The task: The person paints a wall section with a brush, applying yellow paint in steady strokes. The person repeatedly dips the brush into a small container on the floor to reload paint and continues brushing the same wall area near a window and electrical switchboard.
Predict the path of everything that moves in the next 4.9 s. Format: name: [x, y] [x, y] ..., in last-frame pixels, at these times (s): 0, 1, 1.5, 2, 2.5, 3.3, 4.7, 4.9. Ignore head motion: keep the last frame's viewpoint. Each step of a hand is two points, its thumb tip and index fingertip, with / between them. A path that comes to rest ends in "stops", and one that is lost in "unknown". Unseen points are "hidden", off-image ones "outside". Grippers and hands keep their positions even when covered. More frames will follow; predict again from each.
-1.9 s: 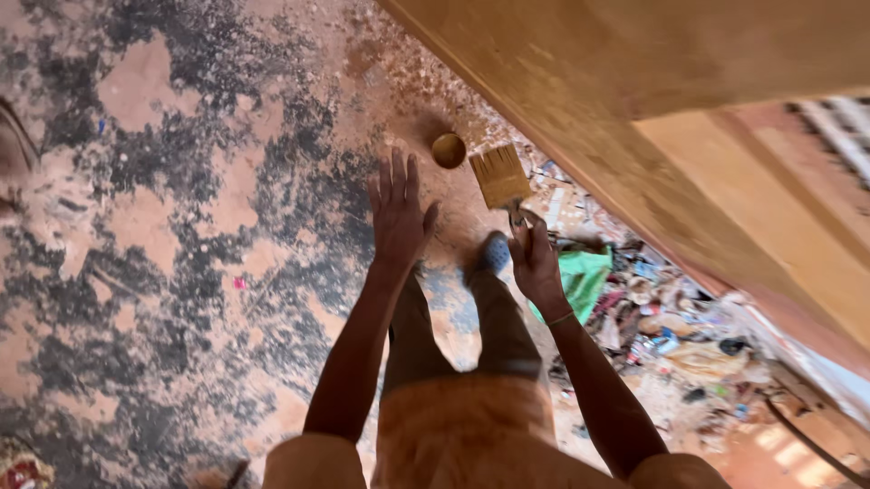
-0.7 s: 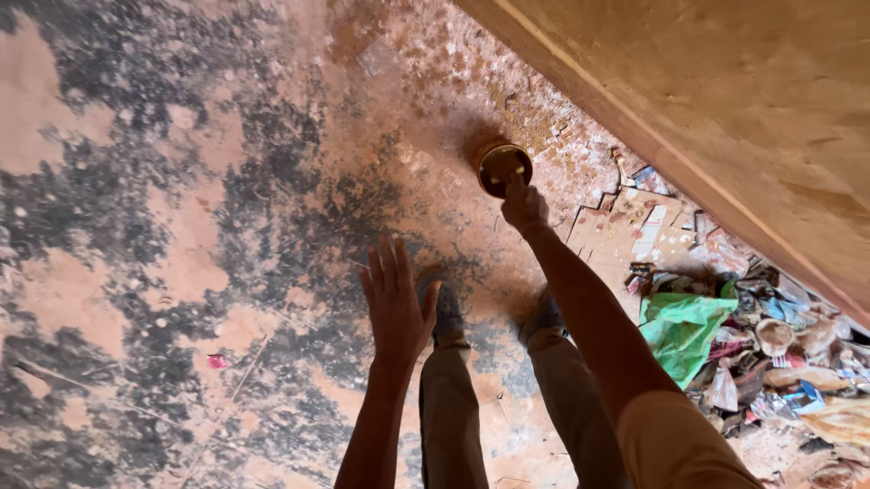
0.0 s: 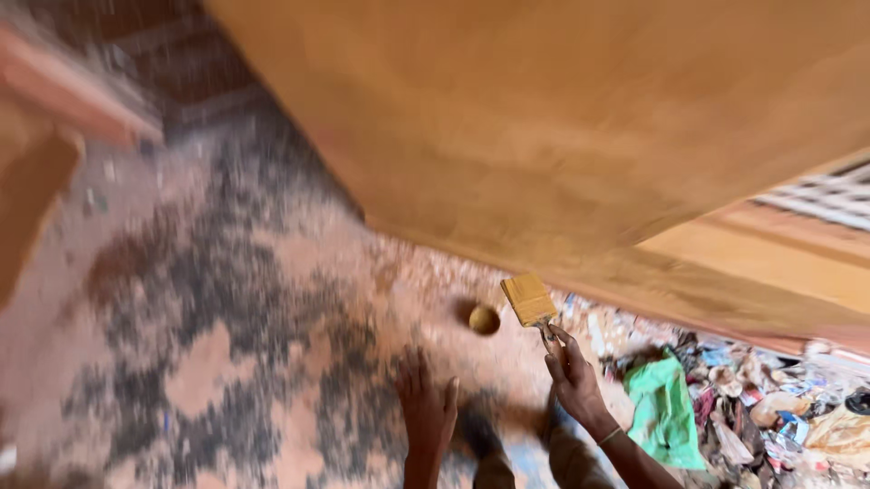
wide paint brush: [534, 308] outside [620, 228] [675, 269] [857, 318] outside outside outside
left hand: [454, 378]/[418, 348] [525, 242]/[493, 155] [526, 203]/[494, 101] [555, 184]/[525, 85] [572, 184]/[549, 83] [629, 178]/[612, 64] [647, 174]/[642, 68] [647, 179]/[643, 71]
right hand: [549, 356]/[555, 327] outside [562, 288]/[579, 269] [676, 342]/[678, 309] [795, 373]/[800, 340] outside outside outside

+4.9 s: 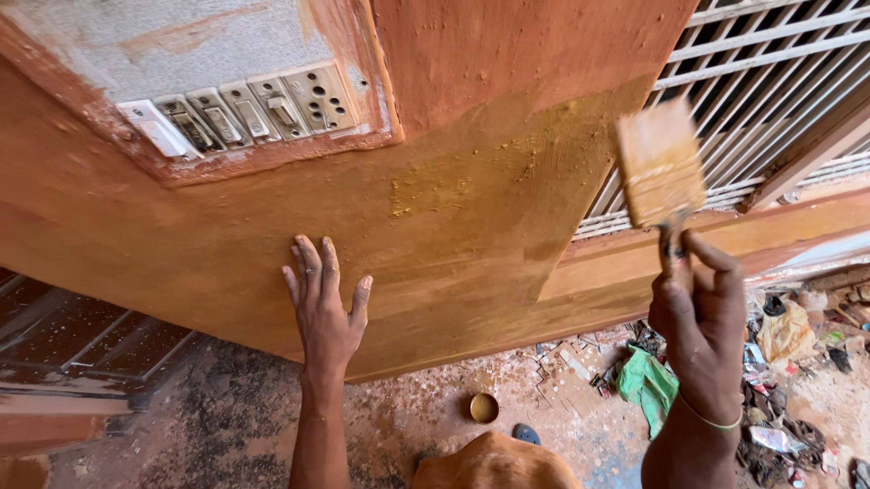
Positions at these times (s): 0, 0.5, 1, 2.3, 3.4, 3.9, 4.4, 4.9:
wide paint brush: [663, 187] [495, 315] [487, 227] [481, 304] [619, 281] [507, 296] [513, 299] [500, 316]
left hand: [368, 278]/[325, 238] [372, 282]/[329, 243] [366, 300]/[322, 254] [362, 317]/[320, 277] [374, 304]/[334, 272] [374, 304]/[335, 272] [368, 301]/[325, 269] [308, 320]/[256, 292]
right hand: [675, 284]/[693, 240] [505, 361]/[506, 340] [509, 326]/[514, 279] [488, 343]/[496, 332] [604, 312]/[608, 310] [525, 329]/[519, 320] [510, 338]/[513, 324] [504, 352]/[508, 337]

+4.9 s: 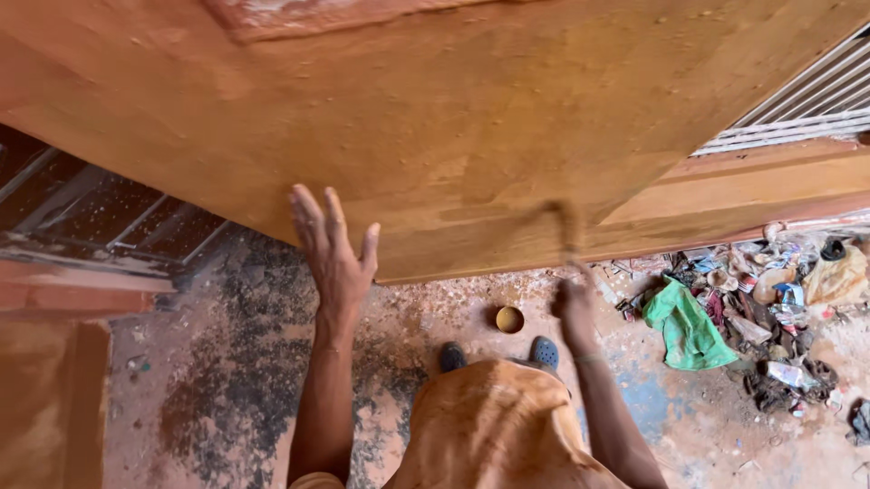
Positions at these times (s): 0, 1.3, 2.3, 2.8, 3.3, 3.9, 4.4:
wide paint brush: [568, 238] [414, 238] [419, 213] [587, 171] [503, 169] [363, 206] [598, 144]
left hand: [375, 223]/[324, 187] [341, 185]/[298, 161] [339, 183]/[299, 158] [345, 183]/[306, 156] stops
right hand: [569, 276]/[573, 261] [430, 288]/[424, 275] [434, 270]/[430, 246] [547, 220]/[567, 207] [502, 239]/[498, 214] [390, 278]/[393, 247] [571, 228]/[576, 205]

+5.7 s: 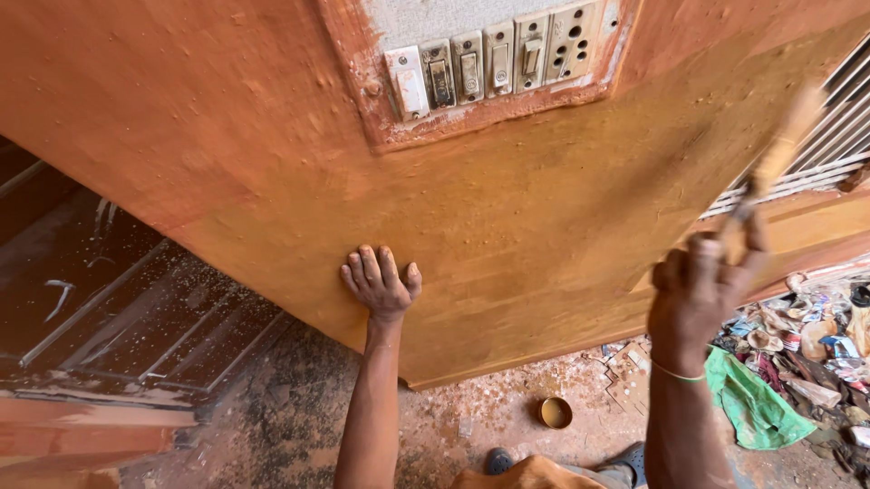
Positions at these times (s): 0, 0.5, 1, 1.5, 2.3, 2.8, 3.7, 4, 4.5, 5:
wide paint brush: [772, 160] [488, 228] [704, 208] [479, 234] [316, 285] [617, 177] [513, 215] [706, 182] [445, 219] [440, 209]
right hand: [700, 236]/[736, 208] [524, 312]/[523, 269] [660, 279]/[675, 255] [509, 305]/[492, 278] [385, 338]/[362, 318] [638, 259]/[614, 262] [560, 271]/[533, 250] [715, 256]/[703, 226] [448, 300]/[448, 278] [478, 281]/[470, 240]

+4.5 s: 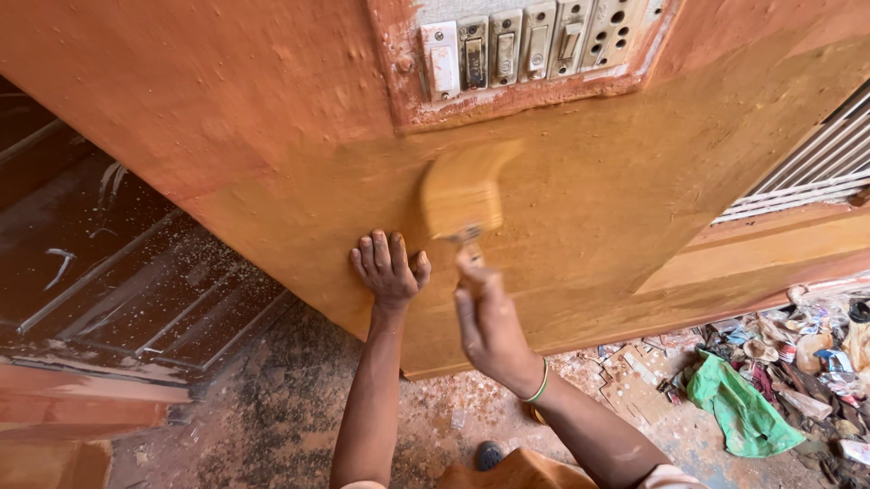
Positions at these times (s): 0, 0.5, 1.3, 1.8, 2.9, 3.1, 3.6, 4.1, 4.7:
wide paint brush: [462, 206] [458, 196] [349, 266] [718, 183] [606, 256] [493, 301] [735, 243] [758, 192] [705, 275]
left hand: [421, 251]/[394, 229] [419, 252]/[394, 229] [408, 244]/[413, 240] [419, 253]/[392, 233] [417, 249]/[388, 226] [416, 247]/[387, 224] [419, 247]/[389, 224] [495, 241]/[465, 213] [595, 220]/[566, 189]
right hand: [461, 289]/[463, 266] [493, 271]/[487, 228] [401, 330]/[389, 298] [678, 254]/[699, 228] [606, 284]/[601, 321] [520, 341]/[509, 337] [732, 281]/[725, 281] [770, 276]/[780, 240] [721, 312]/[713, 296]

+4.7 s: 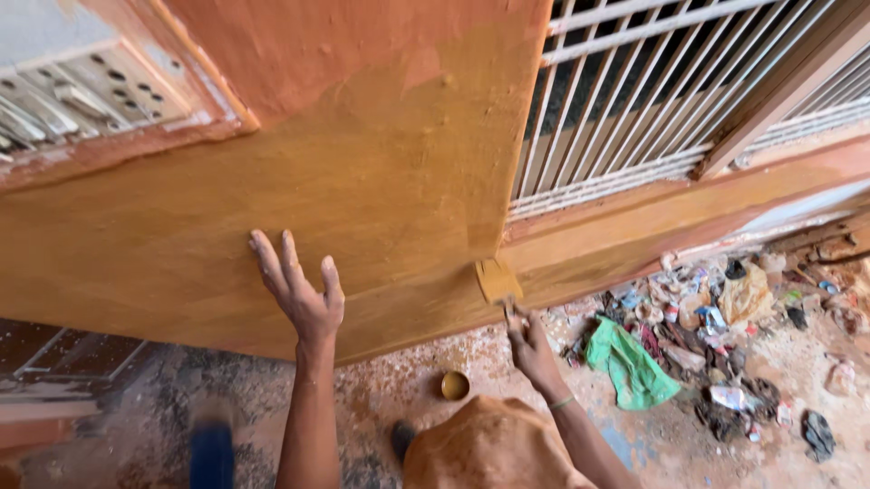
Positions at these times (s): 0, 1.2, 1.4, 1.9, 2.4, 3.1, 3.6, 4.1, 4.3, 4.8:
wide paint brush: [500, 288] [476, 300] [464, 252] [418, 242] [389, 293] [350, 343] [259, 317] [236, 308] [298, 354] [228, 356]
left hand: [327, 260]/[285, 234] [337, 276]/[293, 243] [334, 283]/[293, 248] [271, 295]/[228, 265] [182, 303]/[124, 276] [155, 292]/[97, 273] [156, 293]/[104, 274] [150, 294]/[103, 272] [140, 299]/[96, 271] [259, 398]/[286, 379]
right hand: [509, 324]/[511, 307] [484, 327]/[483, 319] [483, 295]/[478, 281] [431, 288]/[431, 268] [397, 327]/[401, 316] [359, 378]/[364, 351] [282, 367]/[277, 337] [250, 355]/[247, 336] [306, 386]/[316, 363] [264, 417]/[251, 391]

